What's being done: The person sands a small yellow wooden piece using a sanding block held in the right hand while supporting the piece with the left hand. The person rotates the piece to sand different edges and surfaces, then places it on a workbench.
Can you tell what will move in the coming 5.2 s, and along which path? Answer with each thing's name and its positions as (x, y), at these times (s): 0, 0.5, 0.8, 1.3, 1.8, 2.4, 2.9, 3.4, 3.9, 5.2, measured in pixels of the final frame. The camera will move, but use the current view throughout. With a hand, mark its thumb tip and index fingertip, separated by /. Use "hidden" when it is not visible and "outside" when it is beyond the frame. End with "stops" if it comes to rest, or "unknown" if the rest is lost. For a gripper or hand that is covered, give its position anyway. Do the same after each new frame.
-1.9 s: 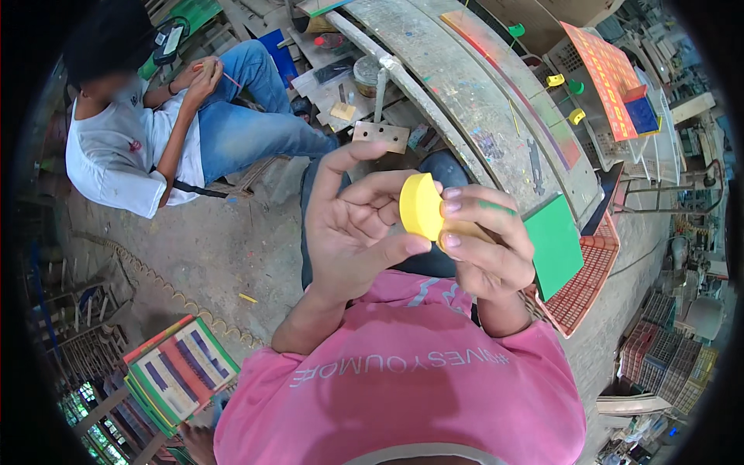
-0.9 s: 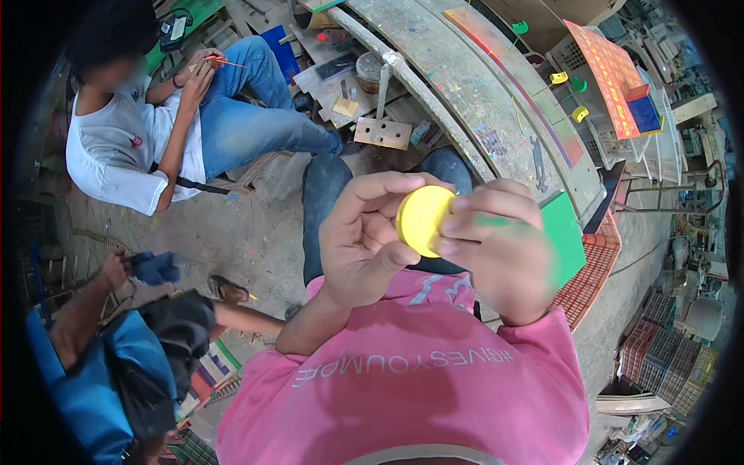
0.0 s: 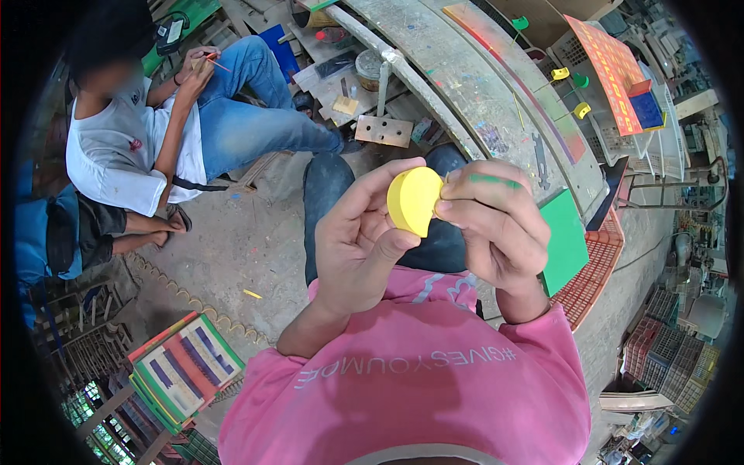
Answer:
folded tan sandpaper: (437, 210) hidden hidden hidden hidden hidden hidden (505, 180) hidden hidden
left hand: (415, 239)/(404, 156) (420, 233)/(405, 159) (420, 237)/(405, 160) (427, 247)/(401, 164) (427, 244)/(404, 170) (423, 242)/(399, 164) (422, 240)/(412, 160) (416, 239)/(413, 159) (423, 243)/(413, 165) (424, 257)/(417, 175)
right hand: (452, 234)/(442, 205) (454, 236)/(441, 208) (460, 231)/(444, 205) (457, 254)/(445, 225) (451, 259)/(435, 242) (460, 251)/(443, 222) (461, 266)/(439, 243) (505, 195)/(502, 177) (454, 260)/(437, 237) (462, 257)/(437, 242)

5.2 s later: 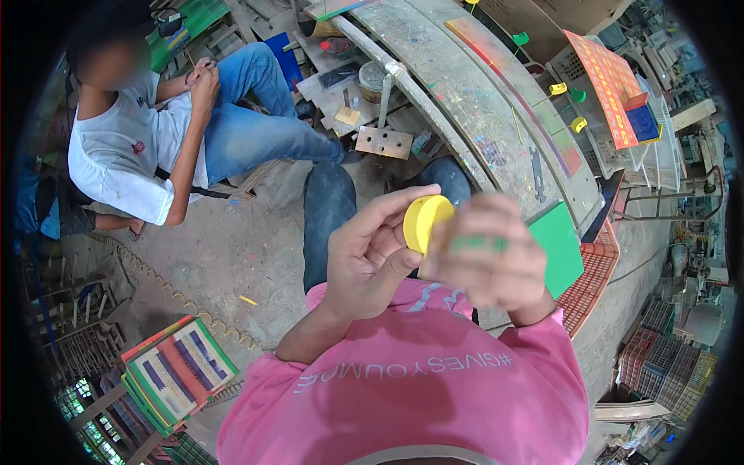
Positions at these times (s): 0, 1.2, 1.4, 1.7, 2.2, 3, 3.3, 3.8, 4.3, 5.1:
yellow crescent-shaped wooden piece: (424, 221) (414, 233) (406, 223) (372, 243) (256, 312) (201, 339) (184, 324) (179, 305) (191, 267) (185, 285)
folded tan sandpaper: hidden hidden hidden (379, 184) (270, 328) hidden hidden hidden hidden hidden
left hand: (425, 264)/(419, 187) (425, 260)/(411, 192) (419, 259)/(402, 193) (389, 272)/(352, 216) (295, 328)/(220, 312) (226, 339)/(181, 343) (207, 330)/(167, 330) (199, 316)/(169, 311) (220, 284)/(172, 267) (209, 298)/(168, 278)
right hand: (460, 265)/(437, 250) (444, 262)/(425, 230) (437, 255)/(416, 225) (410, 222)/(387, 208) (303, 350)/(264, 353) (220, 334)/(188, 334) (192, 335)/(162, 328) (213, 327)/(183, 322) (234, 283)/(203, 279) (220, 293)/(185, 294)

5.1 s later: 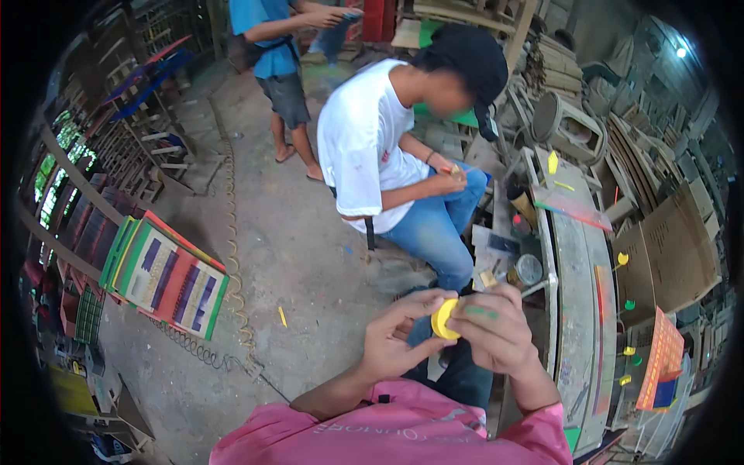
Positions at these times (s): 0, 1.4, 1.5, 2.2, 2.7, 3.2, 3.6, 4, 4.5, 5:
yellow crescent-shaped wooden piece: (444, 320) (503, 299) (527, 310) (550, 316) (507, 288) (504, 293) stops
left hand: (445, 340)/(442, 305) (485, 300)/(512, 295) (509, 301)/(538, 303) (545, 310)/(546, 318) (501, 273)/(511, 289) (503, 279)/(508, 294) (504, 284)/(511, 295) (508, 287)/(514, 296) (507, 282)/(514, 298) (503, 280)/(512, 295)
right hand: (464, 346)/(451, 328) (523, 344)/(523, 328) (536, 353)/(538, 336) (541, 337)/(544, 334) (521, 289)/(524, 279) (506, 302)/(509, 288) (507, 308)/(510, 294) (510, 310)/(513, 297) (517, 310)/(521, 297) (516, 307)/(517, 295)

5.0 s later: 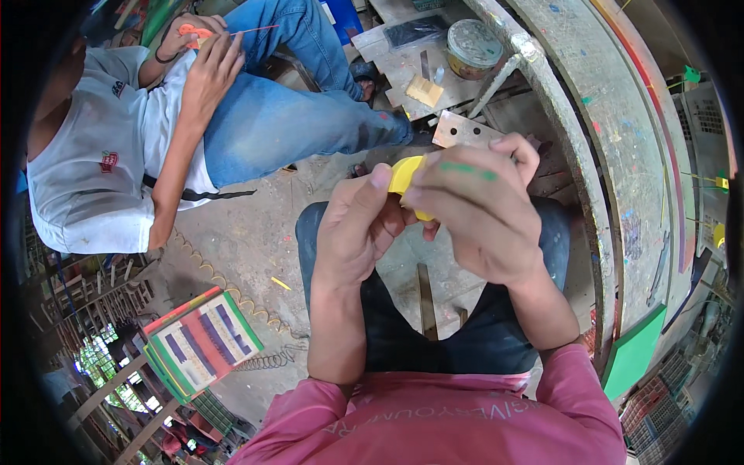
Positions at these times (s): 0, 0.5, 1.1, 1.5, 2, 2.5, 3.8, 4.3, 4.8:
yellow crescent-shaped wooden piece: (408, 183) (387, 176) (401, 188) (403, 186) (331, 333) hidden hidden hidden hidden
folded tan sandpaper: hidden (440, 167) (480, 179) (496, 237) (515, 382) hidden hidden hidden hidden
left hand: (360, 163)/(431, 162) (323, 163)/(406, 134) (351, 208)/(404, 127) (379, 200)/(394, 129) (311, 367)/(294, 223) unknown
right hand: (456, 202)/(432, 180) (464, 210)/(442, 184) (474, 206)/(470, 178) (511, 154)/(484, 117) (532, 374)/(558, 290) unknown

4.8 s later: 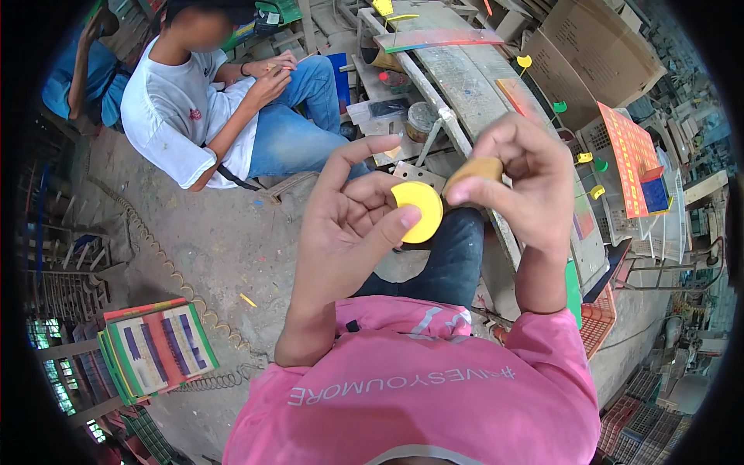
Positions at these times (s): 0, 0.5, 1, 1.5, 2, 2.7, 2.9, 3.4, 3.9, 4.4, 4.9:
yellow crescent-shaped wooden piece: (417, 210) (423, 215) (416, 203) (415, 209) (421, 217) (429, 213) (427, 212) (424, 213) (424, 226) (422, 237) (424, 236)
folded tan sandpaper: (475, 174) (471, 204) (478, 196) (473, 201) (462, 219) (463, 212) (460, 214) (462, 221) (471, 219) (497, 212) (486, 207)
left hand: (415, 217)/(383, 142) (422, 227)/(395, 144) (417, 218)/(399, 159) (413, 225)/(415, 189) (419, 229)/(428, 189) (418, 213)/(419, 173) (420, 211)/(422, 181) (414, 210)/(417, 182) (414, 232)/(414, 195) stops
right hand: (452, 191)/(475, 165) (440, 219)/(467, 193) (456, 209)/(485, 186) (441, 213)/(471, 196) (442, 226)/(473, 208) (444, 225)/(470, 207) (437, 225)/(465, 209) (440, 217)/(478, 207) (448, 218)/(494, 213) (469, 214)/(515, 210) (461, 211)/(497, 203)

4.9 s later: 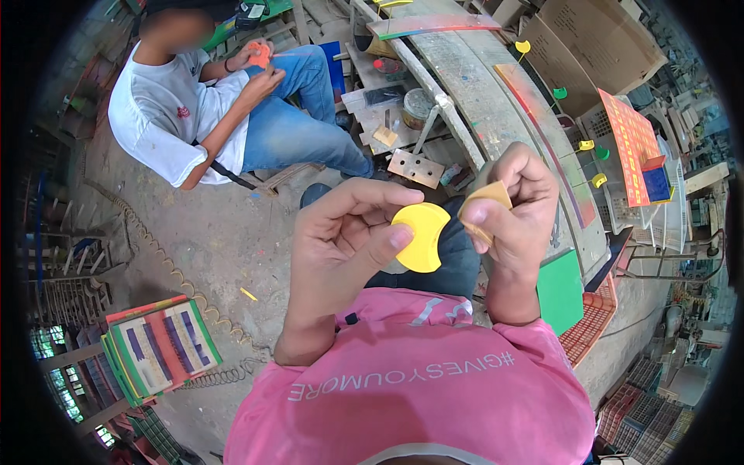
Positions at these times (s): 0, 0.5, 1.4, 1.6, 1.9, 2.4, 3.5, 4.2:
yellow crescent-shaped wooden piece: (420, 236) (416, 213) (413, 216) (419, 206) (426, 219) (423, 231) (410, 220) (395, 217)
folded tan sandpaper: (486, 203) (477, 227) (498, 211) (476, 222) (475, 231) (464, 207) (447, 230) (436, 220)
left hand: (408, 233)/(409, 193) (404, 215)/(405, 180) (412, 229)/(404, 174) (428, 246)/(416, 168) (436, 258)/(428, 179) (430, 275)/(428, 191) (418, 258)/(405, 179) (406, 254)/(390, 181)
right hand: (459, 208)/(499, 198) (451, 249)/(488, 224) (464, 214)/(507, 212) (442, 228)/(482, 221) (439, 240)/(479, 230) (447, 199)/(484, 199) (423, 243)/(456, 214) (407, 222)/(441, 206)

